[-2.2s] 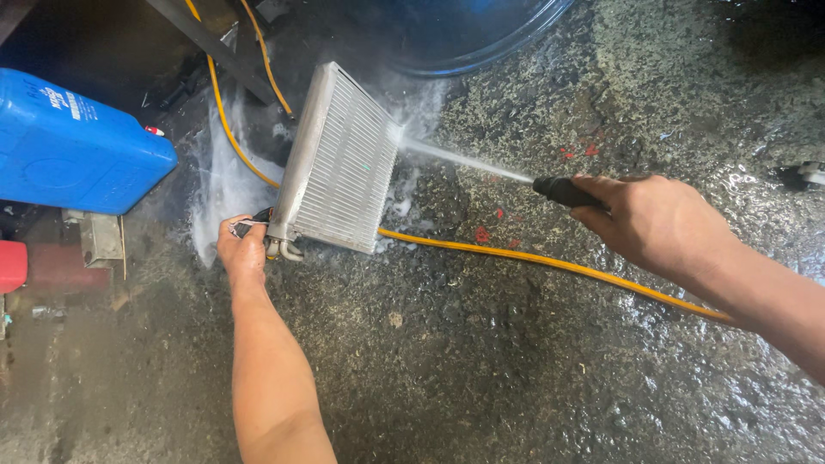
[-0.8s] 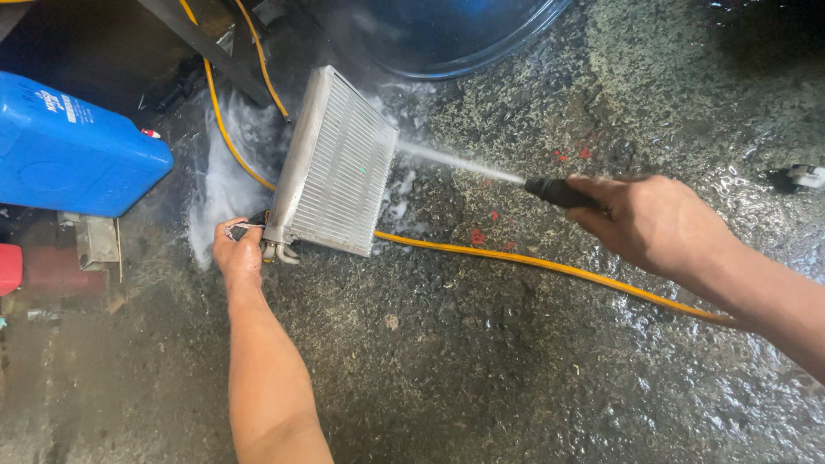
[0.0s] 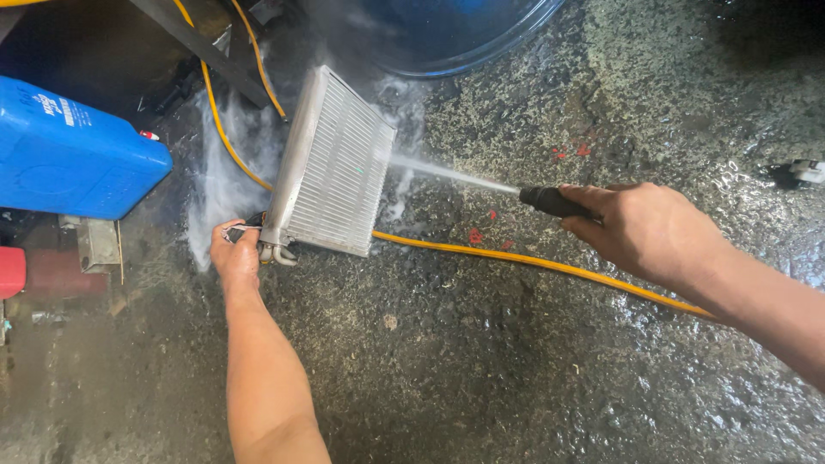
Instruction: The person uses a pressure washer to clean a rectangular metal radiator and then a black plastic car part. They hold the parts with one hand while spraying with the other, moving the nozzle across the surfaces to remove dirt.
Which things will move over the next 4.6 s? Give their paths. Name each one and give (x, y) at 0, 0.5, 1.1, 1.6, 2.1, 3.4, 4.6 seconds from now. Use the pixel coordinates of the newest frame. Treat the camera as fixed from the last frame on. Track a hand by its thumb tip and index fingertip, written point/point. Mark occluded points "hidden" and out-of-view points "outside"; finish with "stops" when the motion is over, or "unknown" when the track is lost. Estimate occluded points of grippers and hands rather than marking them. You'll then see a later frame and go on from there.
rectangular finned metal radiator: (334, 165) (333, 168) (335, 169) (332, 166) (335, 160) (360, 276) (352, 277)
black pressure washer nozzle with yellow hose: (556, 202) (557, 200) (565, 198) (573, 196) (606, 283) (652, 383) (320, 397)
left hand: (255, 229)/(241, 220) (254, 231)/(241, 223) (256, 230)/(241, 221) (258, 228)/(241, 219) (266, 220)/(245, 215) (386, 358)/(366, 329) (360, 322)/(312, 314)
right hand: (567, 225)/(566, 188) (570, 221)/(571, 188) (576, 220)/(579, 179) (595, 230)/(599, 188) (622, 327)/(607, 261) (677, 433)/(675, 364) (329, 452)/(325, 349)

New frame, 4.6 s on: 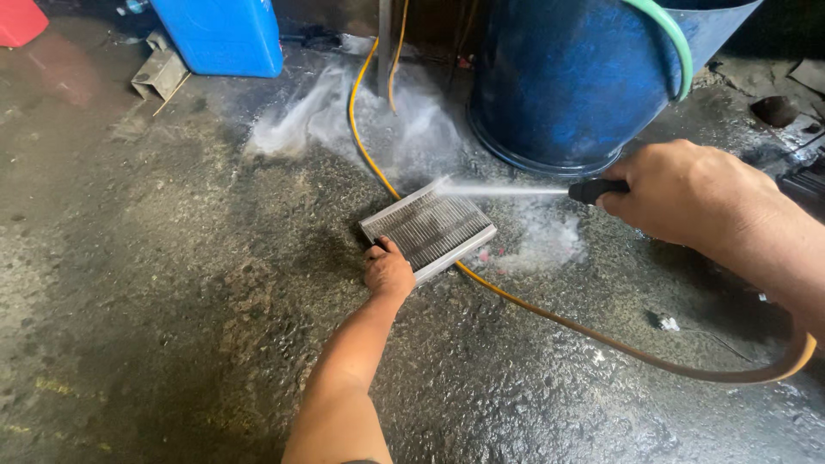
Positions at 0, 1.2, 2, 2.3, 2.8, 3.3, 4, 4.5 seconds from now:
rectangular finned metal radiator: (428, 231) (409, 237) (388, 237) (385, 238) (386, 235) stops
black pressure washer nozzle with yellow hose: (597, 192) (731, 201) (553, 173) (492, 144) (478, 132) (471, 134) (520, 156) (497, 155)
left hand: (405, 263)/(378, 233) (347, 242)/(342, 222) (314, 238)/(307, 209) (314, 233)/(306, 208) stops
right hand: (606, 203)/(602, 182) (679, 212)/(678, 186) (573, 190)/(569, 157) (505, 160)/(503, 124) (496, 144)/(488, 116) (483, 150)/(480, 121) (533, 168)/(533, 155) (507, 171)/(510, 154)

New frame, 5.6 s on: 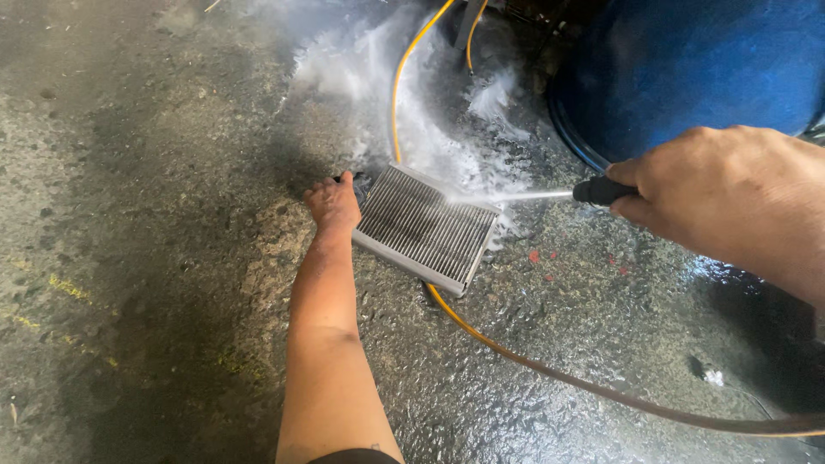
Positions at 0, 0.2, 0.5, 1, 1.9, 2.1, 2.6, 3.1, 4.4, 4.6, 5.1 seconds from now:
black pressure washer nozzle with yellow hose: (603, 191) (601, 189) (589, 183) (618, 190) (601, 192) (594, 183) (597, 182) (589, 185) (604, 216) (604, 216) (590, 212)
right hand: (615, 215)/(618, 181) (623, 217)/(630, 188) (611, 208)/(617, 180) (634, 218)/(632, 180) (623, 222)/(621, 174) (619, 215)/(615, 164) (623, 216)/(616, 164) (618, 221)/(614, 173) (623, 235)/(633, 215) (627, 237)/(636, 218) (604, 239)/(602, 190)

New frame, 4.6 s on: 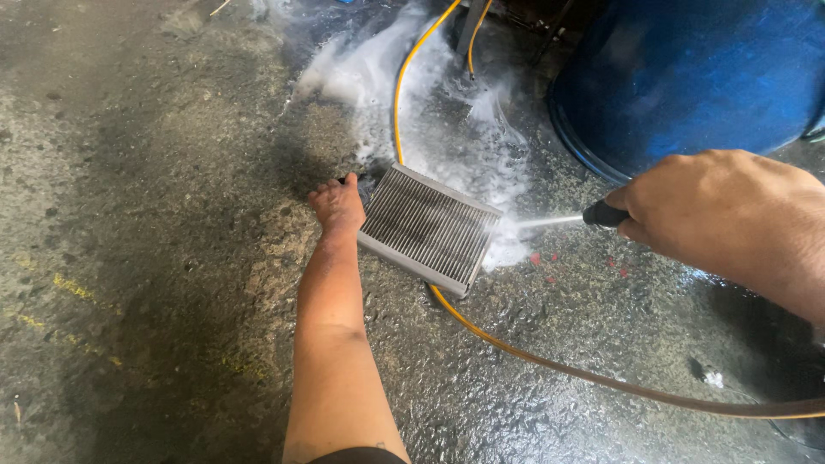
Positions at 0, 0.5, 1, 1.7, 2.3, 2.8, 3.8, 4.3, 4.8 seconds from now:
black pressure washer nozzle with yellow hose: (606, 214) (592, 210) (569, 196) (553, 185) (565, 183) (587, 211) (598, 226) (583, 222) (568, 206)
right hand: (629, 234)/(637, 215) (607, 236)/(604, 188) (598, 226)/(590, 180) (592, 224)/(568, 172) (598, 219)/(582, 168) (613, 234)/(601, 195) (616, 246)/(619, 219) (610, 239)/(594, 211) (608, 238)/(583, 192)

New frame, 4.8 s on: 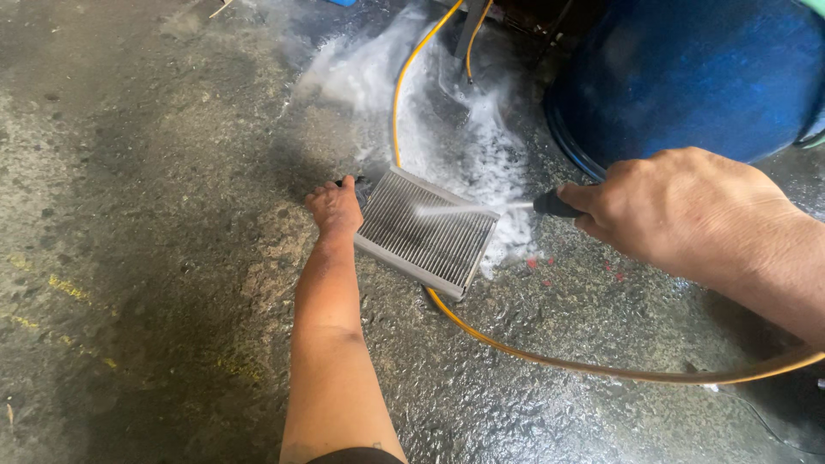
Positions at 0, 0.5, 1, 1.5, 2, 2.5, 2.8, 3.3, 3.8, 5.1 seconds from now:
rectangular finned metal radiator: (424, 232) (425, 233) (423, 232) (423, 232) (424, 233) (425, 233) (425, 234) (425, 235) (426, 234) (464, 206)
black pressure washer nozzle with yellow hose: (559, 204) (558, 195) (563, 201) (586, 219) (595, 227) (595, 231) (576, 224) (548, 196) (555, 201) (673, 375)
left hand: (351, 215)/(346, 183) (351, 216)/(345, 185) (350, 216)/(345, 185) (350, 217)/(344, 187) (350, 219)/(345, 185) (350, 219)/(346, 186) (351, 220)/(346, 186) (352, 218)/(347, 187) (353, 217)/(350, 183) (427, 157)/(444, 141)
right hand: (600, 234)/(575, 189) (589, 230)/(575, 185) (587, 235)/(573, 187) (620, 245)/(606, 209) (617, 248)/(610, 218) (617, 253)/(600, 219) (609, 250)/(591, 212) (580, 228)/(557, 180) (588, 239)/(568, 185) (686, 440)/(677, 372)

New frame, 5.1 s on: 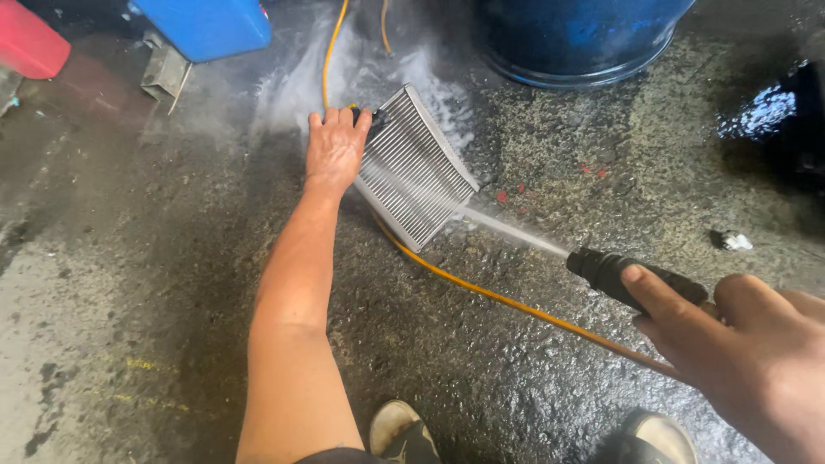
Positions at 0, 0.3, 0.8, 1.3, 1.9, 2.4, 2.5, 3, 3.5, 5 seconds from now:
black pressure washer nozzle with yellow hose: (624, 277) (612, 282) (603, 272) (605, 266) (589, 270) (581, 266) (578, 270) (575, 253) (573, 266) (563, 238)
right hand: (652, 341)/(627, 272) (634, 350)/(610, 279) (623, 340)/(606, 271) (623, 330)/(609, 254) (624, 331)/(591, 264) (625, 325)/(588, 259) (627, 323)/(588, 262) (621, 317)/(587, 250) (620, 320)/(581, 259) (584, 280)/(572, 229)

